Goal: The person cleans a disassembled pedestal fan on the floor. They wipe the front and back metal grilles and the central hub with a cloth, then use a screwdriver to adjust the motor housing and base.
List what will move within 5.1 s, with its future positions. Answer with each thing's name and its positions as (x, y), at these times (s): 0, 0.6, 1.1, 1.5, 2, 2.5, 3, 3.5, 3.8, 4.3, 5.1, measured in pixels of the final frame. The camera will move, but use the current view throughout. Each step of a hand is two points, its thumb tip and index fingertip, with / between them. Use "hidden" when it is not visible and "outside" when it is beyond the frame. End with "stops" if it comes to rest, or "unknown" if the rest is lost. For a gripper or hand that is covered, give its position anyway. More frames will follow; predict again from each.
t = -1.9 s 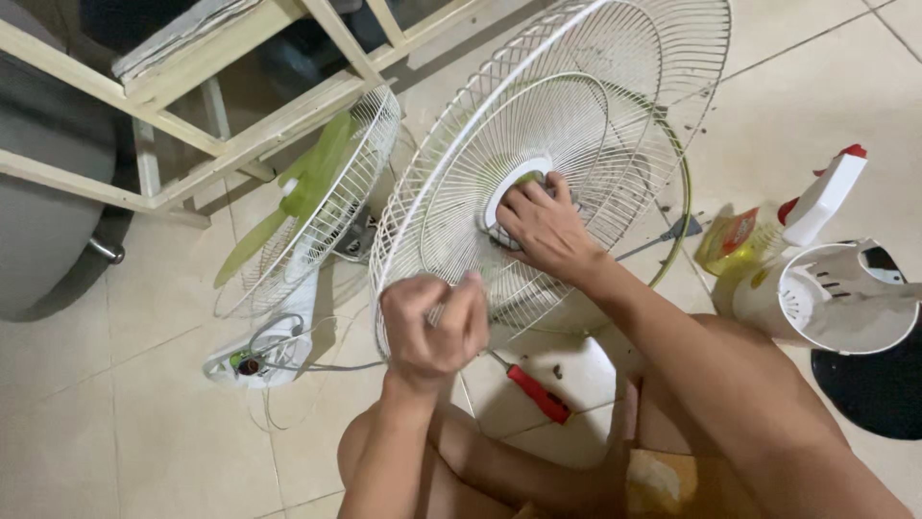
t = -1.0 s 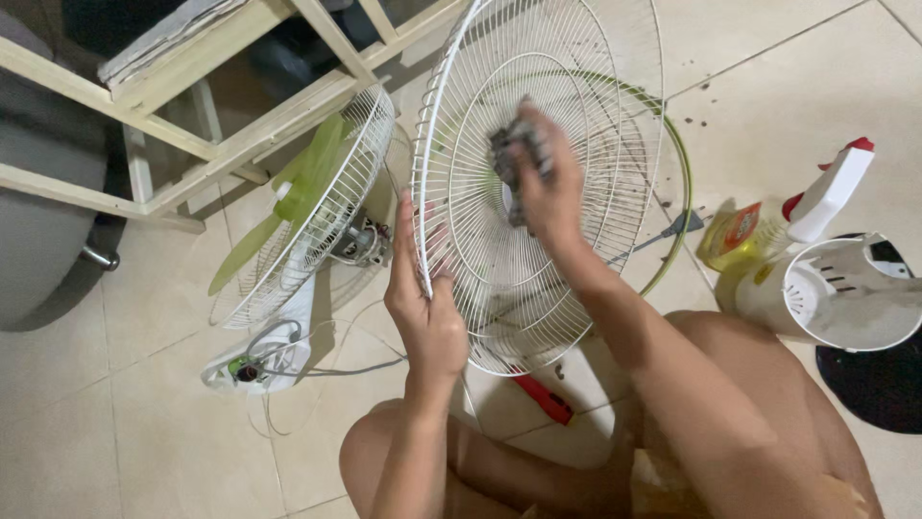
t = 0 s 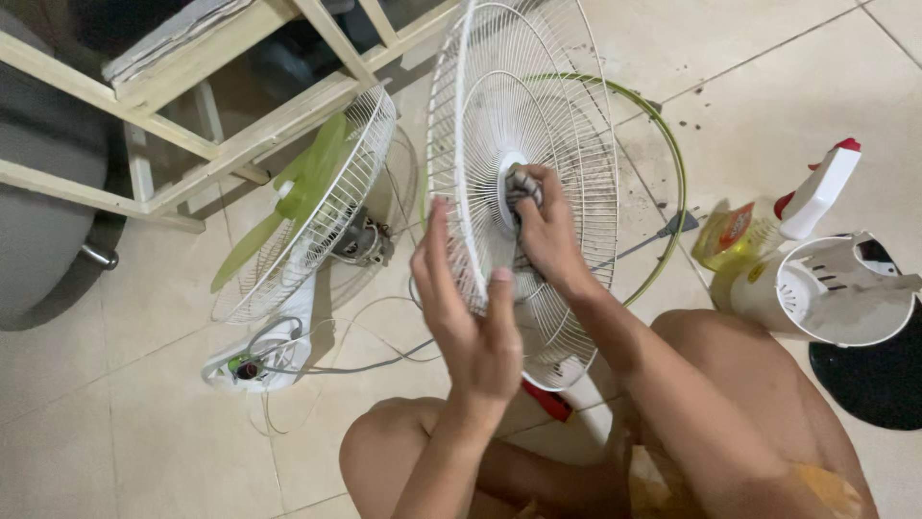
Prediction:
white wire front fan grille: (514, 187) (602, 167) (569, 205) (545, 177) (528, 201) (527, 213) (534, 222) (529, 220) (534, 215) (531, 218) (549, 204)
gray checkered cloth: (524, 195) (527, 167) (597, 208) (542, 341) (597, 315) (528, 188) (532, 157) (508, 228) (458, 215) (481, 122) (484, 300)
left hand: (500, 264)/(436, 201) (453, 264)/(476, 269) (423, 285)/(431, 269) (424, 247)/(435, 239) (439, 272)/(420, 260) (458, 287)/(433, 289) (455, 284)/(432, 286) (456, 289)/(433, 295) (459, 290)/(440, 302) (461, 294)/(433, 292) (435, 303)/(471, 282)
right hand: (527, 201)/(521, 174) (574, 141)/(561, 142) (585, 215)/(568, 227) (539, 320)/(535, 317) (599, 315)/(591, 305) (511, 212)/(486, 184) (534, 198)/(511, 175) (518, 239)/(498, 228) (447, 254)/(411, 234) (481, 136)/(455, 121) (500, 365)/(482, 350)

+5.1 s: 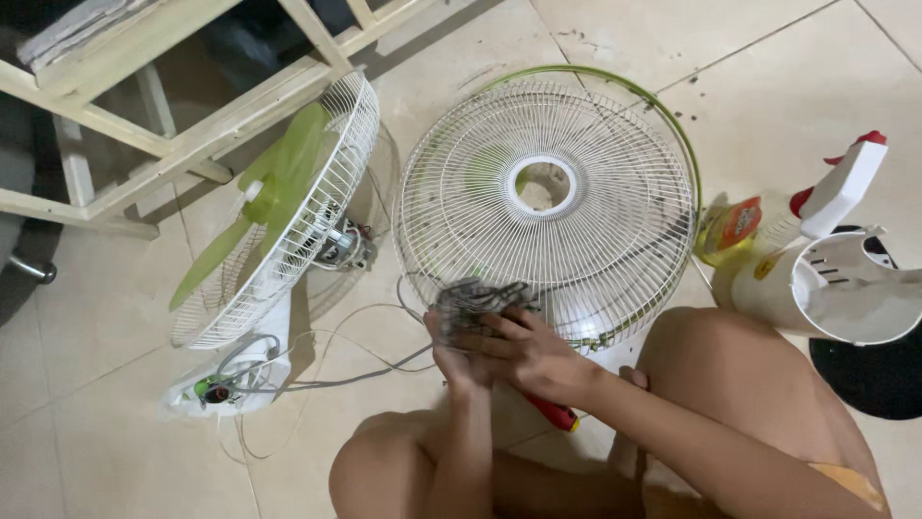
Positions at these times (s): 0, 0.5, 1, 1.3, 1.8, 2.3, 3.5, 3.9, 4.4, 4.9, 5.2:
white wire front fan grille: (543, 202) (544, 202) (542, 201) (533, 208) (543, 191) (556, 177) (568, 187) (542, 155) (544, 155) (559, 173) (555, 181)
gray checkered cloth: (481, 308) (641, 231) (521, 277) (677, 179) (640, 75) (430, 77) (549, 319) (616, 292) (615, 256) (516, 266) (506, 268)
left hand: (425, 312)/(463, 287) (429, 308)/(444, 283) (429, 319)/(437, 298) (425, 320)/(440, 294) (404, 289)/(413, 261) (409, 269)/(427, 240) (429, 270)/(439, 245) (406, 262)/(414, 237) (417, 273)/(427, 246) (427, 282)/(442, 243) (425, 295)/(449, 252)
right hand: (503, 377)/(482, 361) (662, 268)/(638, 242) (548, 318)/(516, 314) (672, 205)/(676, 169) (660, 79)/(646, 59) (435, 114)/(405, 105) (580, 370)/(552, 354) (656, 294)/(649, 286) (632, 264)/(607, 252) (512, 265)/(507, 256) (524, 284)/(518, 257)

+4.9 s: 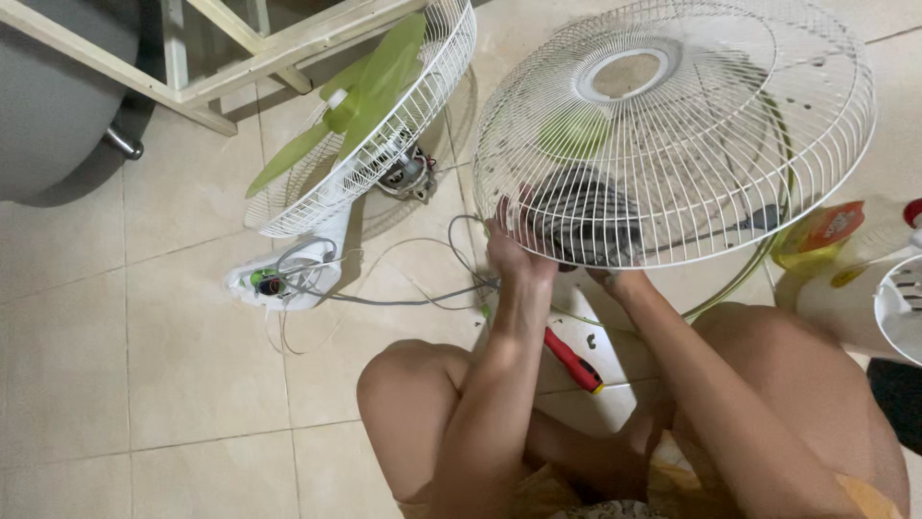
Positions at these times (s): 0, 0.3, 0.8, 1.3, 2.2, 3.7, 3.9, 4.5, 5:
white wire front fan grille: (660, 123) (654, 131) (646, 126) (646, 134) (640, 143) (641, 127) (631, 129) (646, 123) (649, 117)
gray checkered cloth: (583, 219) (567, 224) (720, 223) (762, 215) (758, 213) (508, 205) (513, 211) (697, 191) (728, 146)
left hand: (490, 216)/(514, 179) (487, 228)/(520, 189) (477, 224)/(501, 189) (482, 228)/(504, 202) (609, 258)/(673, 206) (639, 230)/(705, 139) (634, 234)/(699, 137) (613, 249)/(680, 133) (597, 244)/(651, 119)
right hand: (580, 217)/(575, 208) (582, 242)/(581, 215) (726, 246)/(700, 222) (826, 204)/(791, 183) (830, 187)/(794, 179) (542, 271)/(532, 249) (548, 274)/(538, 255) (691, 191)/(688, 179) (739, 171)/(751, 147)

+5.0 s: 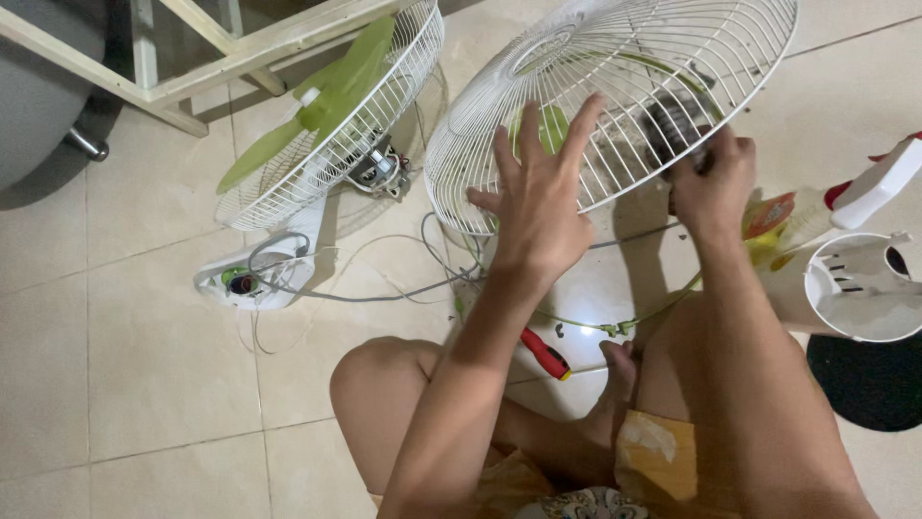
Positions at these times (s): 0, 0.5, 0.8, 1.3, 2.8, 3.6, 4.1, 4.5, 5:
white wire front fan grille: (598, 94) (598, 96) (589, 112) (620, 87) (716, 51) (721, 22) stops
gray checkered cloth: (677, 133) (908, 63) (908, 63) (908, 63) (908, 63) (908, 63) outside outside outside
round green hub cap: (540, 133) (540, 133) (540, 133) (540, 133) (541, 119) (606, 102) outside outside outside
left hand: (556, 214)/(599, 94) (560, 222)/(600, 105) (556, 228)/(614, 148) (539, 224)/(568, 141) (538, 161)/(540, 152) (591, 128)/(588, 120) (920, 26)/(909, 18) outside (735, 10)/(731, 12)
right hand: (687, 156)/(697, 134) (884, 58)/(873, 49) (769, 121)/(716, 104) (770, 159)/(755, 134) (734, 162)/(743, 160) (887, 17)/outside outside outside outside

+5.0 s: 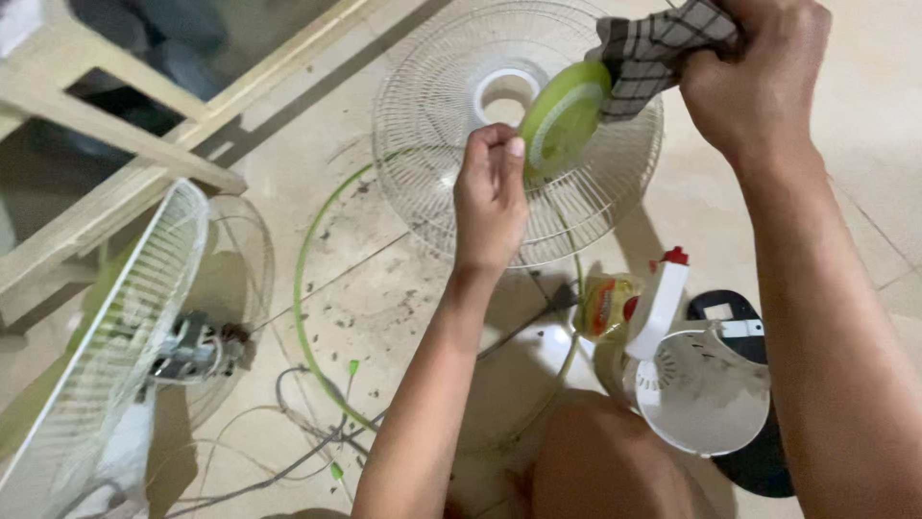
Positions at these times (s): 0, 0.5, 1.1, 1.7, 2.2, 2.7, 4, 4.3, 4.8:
gray checkered cloth: (663, 52) (379, 311) (427, 329) (439, 294) (468, 291) (479, 262) (422, 309) (434, 335) (458, 280)
round green hub cap: (563, 121) (348, 275) (366, 358) (366, 387) (360, 336) (380, 328) hidden (358, 361) (364, 360)
left hand: (518, 144)/(519, 140) (326, 316)/(336, 303) (376, 384)/(351, 379) (367, 400)/(347, 400) (372, 377)/(349, 362) (351, 328)/(361, 310) (333, 340)/(376, 310) (327, 355)/(362, 313) (334, 355)/(355, 310)
right hand: (719, 55)/(695, 26) (378, 354)/(344, 318) (442, 359)/(404, 326) (439, 310)/(415, 286) (430, 323)/(418, 307) (435, 294)/(437, 273) (376, 402)/(373, 367) (395, 422)/(386, 410) (430, 337)/(415, 308)

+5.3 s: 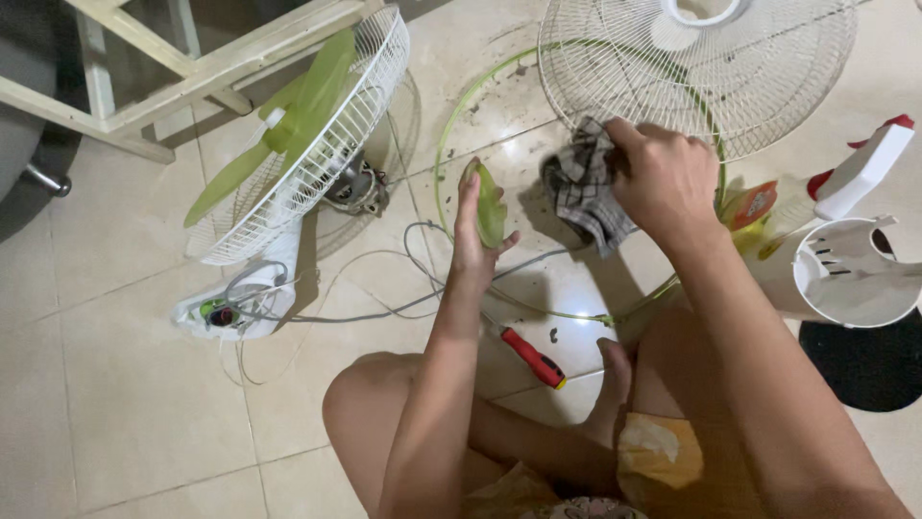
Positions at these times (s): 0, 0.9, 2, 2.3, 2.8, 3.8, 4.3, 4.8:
gray checkered cloth: (588, 187) (800, 141) stops
round green hub cap: (487, 205) (702, 94) outside (702, 4) stops
red-handled screwdriver: (529, 355) (529, 355) (529, 355) (529, 355) (529, 355) (522, 357) (511, 370) (507, 371)
left hand: (472, 184)/(477, 169) (723, 127)/(701, 41) (652, 139)/(645, 72) (627, 141)/(624, 79) (541, 252)/(540, 249) (450, 319)/(442, 308) (438, 305)/(448, 305) (437, 301)/(447, 300)
right hand: (624, 141)/(621, 125) (774, 79)/(769, 48) (679, 50)/(690, 14) (654, 75)/(663, 42) (546, 250)/(544, 241) (535, 378)/(545, 356) (522, 388)/(523, 362) (513, 386)/(519, 363)

